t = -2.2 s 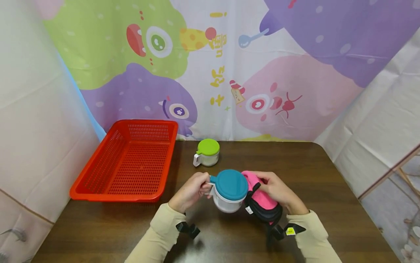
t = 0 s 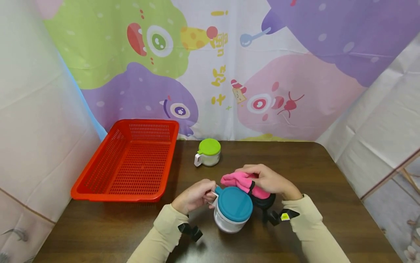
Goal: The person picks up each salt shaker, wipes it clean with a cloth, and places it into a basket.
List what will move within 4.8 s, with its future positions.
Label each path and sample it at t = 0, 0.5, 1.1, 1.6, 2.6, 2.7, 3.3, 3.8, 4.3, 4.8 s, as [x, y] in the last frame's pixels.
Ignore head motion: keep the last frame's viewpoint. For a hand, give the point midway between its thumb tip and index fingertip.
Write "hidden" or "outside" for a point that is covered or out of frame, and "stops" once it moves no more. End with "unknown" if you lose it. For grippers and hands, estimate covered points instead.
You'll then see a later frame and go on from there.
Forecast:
salt shaker with teal lid: [233, 209] [234, 213] [236, 217] [236, 217] [233, 206] [233, 204] [231, 196] [230, 189] [229, 183] [228, 175]
pink cloth with black trim: [251, 187] [248, 190] [248, 190] [246, 189] [253, 194] [254, 194] [255, 196] [255, 195] stops
left hand: [209, 189] [211, 190] [214, 193] [214, 193] [210, 185] [210, 184] [207, 179] [206, 174] [205, 170] [202, 166]
right hand: [235, 176] [233, 181] [230, 187] [228, 188] [226, 187] [227, 186] [233, 185] [235, 183] [237, 181] [237, 179]

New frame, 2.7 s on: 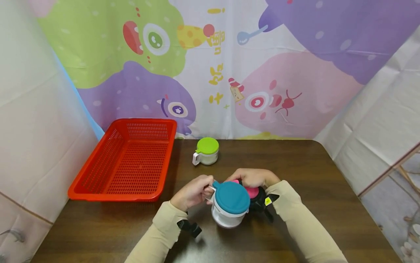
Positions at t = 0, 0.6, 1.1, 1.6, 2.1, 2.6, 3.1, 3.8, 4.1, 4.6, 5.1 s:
salt shaker with teal lid: [231, 203] [229, 195] [227, 188] [227, 182] [226, 174] [223, 169] [221, 164] [219, 161] [217, 160] stops
pink cloth with black trim: [252, 193] [253, 195] [253, 193] [253, 193] [251, 192] [248, 191] [247, 188] [246, 185] [245, 184] [244, 181] [244, 180]
left hand: [208, 183] [205, 178] [203, 173] [203, 169] [200, 165] [198, 162] [196, 160] [195, 158] stops
right hand: [225, 185] [231, 183] [234, 182] [235, 179] [235, 177] [235, 174] [235, 169] [237, 163] [236, 162] [236, 160] [236, 158]

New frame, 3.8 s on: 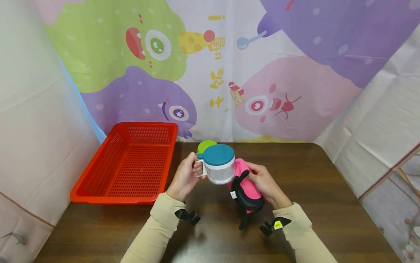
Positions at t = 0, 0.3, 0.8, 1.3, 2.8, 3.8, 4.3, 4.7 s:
salt shaker with teal lid: [219, 163] [217, 163] [216, 161] [216, 161] [218, 165] [220, 174] [222, 176] [223, 178]
pink cloth with black trim: [247, 187] [246, 186] [244, 183] [244, 182] [247, 179] [251, 178] [252, 176] [250, 173]
left hand: [196, 160] [194, 160] [193, 159] [193, 159] [197, 162] [199, 168] [201, 171] [203, 172]

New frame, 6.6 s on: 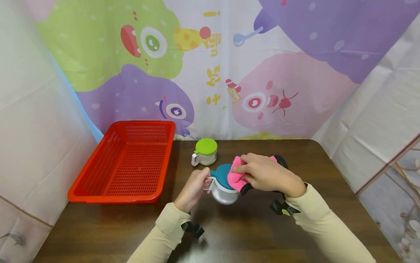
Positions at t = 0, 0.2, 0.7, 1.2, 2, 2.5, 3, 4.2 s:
salt shaker with teal lid: [223, 183] [223, 184] [221, 185] [221, 190] [227, 197] [231, 194] [232, 190] [230, 187]
pink cloth with black trim: [238, 178] [236, 178] [234, 181] [230, 182] [228, 180] [231, 175] [234, 172] [242, 173]
left hand: [206, 175] [206, 175] [206, 176] [208, 178] [211, 180] [212, 180] [212, 180] [209, 179]
right hand: [235, 174] [233, 175] [230, 178] [227, 179] [225, 176] [228, 172] [232, 168] [239, 167]

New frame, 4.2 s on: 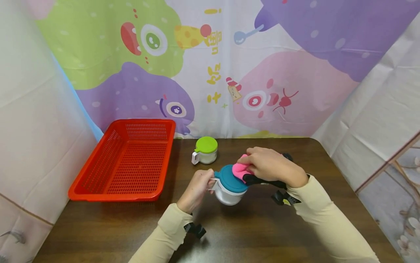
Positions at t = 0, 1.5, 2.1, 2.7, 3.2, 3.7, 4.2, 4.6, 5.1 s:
salt shaker with teal lid: [230, 185] [224, 180] [223, 180] [223, 182] [221, 187] [221, 189] [223, 193] [226, 196] [232, 197]
pink cloth with black trim: [242, 171] [244, 177] [241, 180] [237, 182] [233, 184] [232, 184] [231, 184] [232, 182] [233, 180]
left hand: [209, 177] [205, 174] [205, 173] [208, 175] [210, 177] [212, 177] [213, 178] [214, 180] [217, 182]
right hand: [240, 166] [242, 171] [238, 173] [235, 177] [231, 179] [230, 179] [230, 178] [231, 176] [231, 175]

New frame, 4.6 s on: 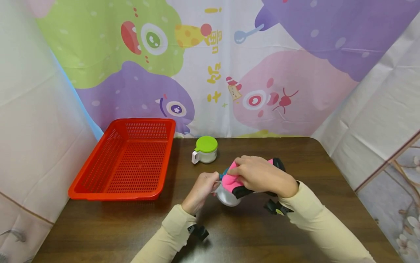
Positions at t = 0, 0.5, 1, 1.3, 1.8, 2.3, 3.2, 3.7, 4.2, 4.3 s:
salt shaker with teal lid: [226, 195] [232, 197] [234, 194] [234, 192] [232, 188] [229, 183] [224, 176] [223, 174] [221, 173] [220, 172]
pink cloth with black trim: [232, 181] [233, 179] [236, 175] [239, 174] [242, 173] [244, 172] [244, 172] [242, 174] [239, 174] [238, 174]
left hand: [214, 179] [217, 182] [216, 183] [216, 182] [212, 178] [208, 176] [204, 171] stops
right hand: [231, 175] [231, 174] [233, 171] [238, 170] [240, 168] [242, 167] [241, 168] [240, 169] [235, 171] [234, 171]

